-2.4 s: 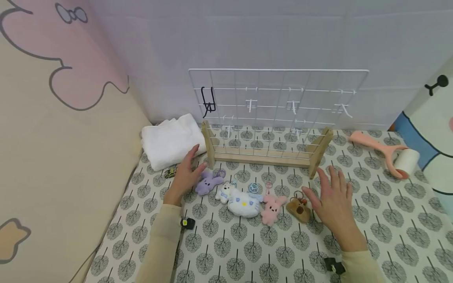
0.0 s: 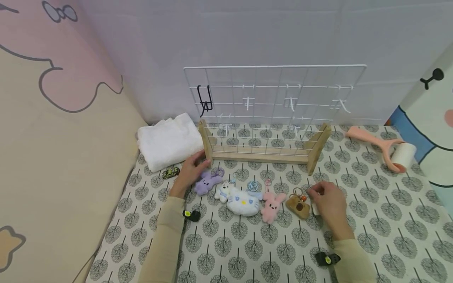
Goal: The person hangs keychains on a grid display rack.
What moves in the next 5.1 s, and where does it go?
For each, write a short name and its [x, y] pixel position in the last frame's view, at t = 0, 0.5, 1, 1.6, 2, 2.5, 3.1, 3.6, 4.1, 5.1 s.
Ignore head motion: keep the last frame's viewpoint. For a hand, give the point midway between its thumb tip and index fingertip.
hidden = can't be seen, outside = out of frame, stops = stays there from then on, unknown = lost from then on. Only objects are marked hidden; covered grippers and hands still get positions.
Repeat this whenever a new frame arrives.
white puppy head plush keychain: [315, 208] [316, 200] [306, 168] [319, 151] [331, 138] [333, 134] [329, 131] stops
right hand: [309, 192] [313, 177] [320, 162] [338, 138] [349, 117] [351, 113] [340, 128] [324, 155] [311, 172] [300, 186]

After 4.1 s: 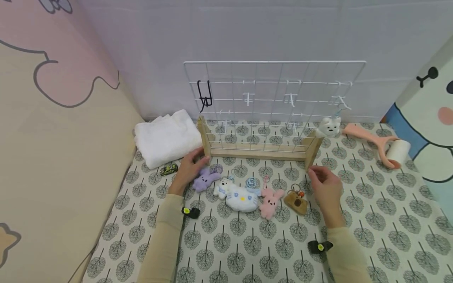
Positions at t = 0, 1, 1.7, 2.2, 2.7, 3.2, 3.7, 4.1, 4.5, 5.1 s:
brown plush keychain: [297, 202] [297, 202] [294, 203] [293, 203] [293, 203] [294, 203] [292, 196] [286, 172] [289, 167] [289, 150]
right hand: [309, 169] [298, 183] [297, 188] [299, 187] [299, 188] [297, 186] [294, 175] [296, 165] [297, 155] [301, 136]

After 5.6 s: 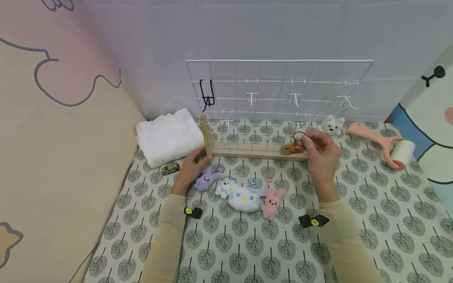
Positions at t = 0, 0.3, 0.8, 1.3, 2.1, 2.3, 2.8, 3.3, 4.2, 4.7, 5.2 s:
pink bunny plush keychain: [273, 202] [273, 202] [273, 202] [273, 202] [271, 202] [271, 202] [272, 202] [272, 202] [272, 198] [273, 186] [278, 165]
right hand: [302, 135] [300, 137] [297, 151] [284, 168] [267, 175] [267, 176] [267, 178] [269, 177] [276, 170] [280, 163] [284, 150]

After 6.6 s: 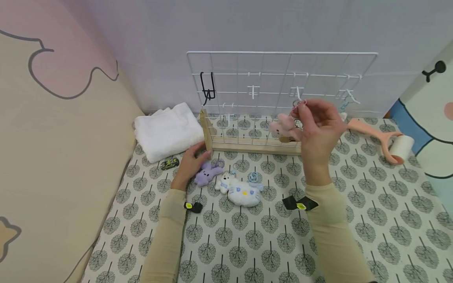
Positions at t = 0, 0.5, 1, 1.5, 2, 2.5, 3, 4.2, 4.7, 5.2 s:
right hand: [299, 103] [298, 106] [295, 120] [288, 140] [274, 155] [263, 164] [253, 172] [253, 176] [252, 178] [255, 175]

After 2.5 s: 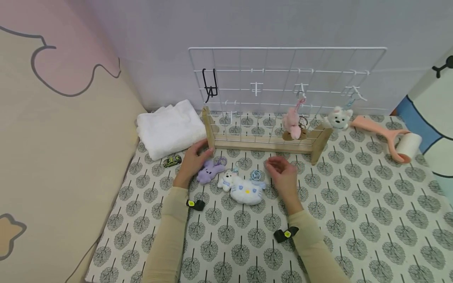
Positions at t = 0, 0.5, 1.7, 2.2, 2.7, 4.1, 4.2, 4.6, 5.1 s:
white and blue cat plush keychain: [247, 192] [247, 192] [247, 191] [246, 192] [247, 191] [250, 186] [251, 184] [258, 168] [257, 158]
right hand: [266, 162] [256, 170] [255, 174] [254, 176] [258, 174] [262, 167] [262, 165] [265, 157] [266, 142]

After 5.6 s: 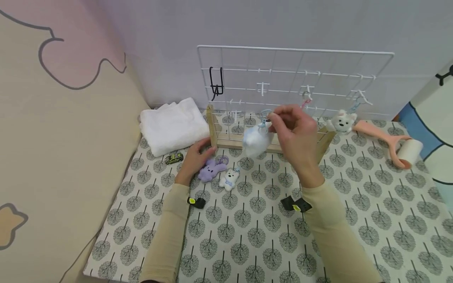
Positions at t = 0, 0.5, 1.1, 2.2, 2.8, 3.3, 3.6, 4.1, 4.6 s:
white and blue cat plush keychain: [256, 141] [253, 125] [251, 124] [257, 119] stops
right hand: [270, 115] [266, 99] [265, 102] [255, 141] [243, 155] [241, 159] [239, 160] stops

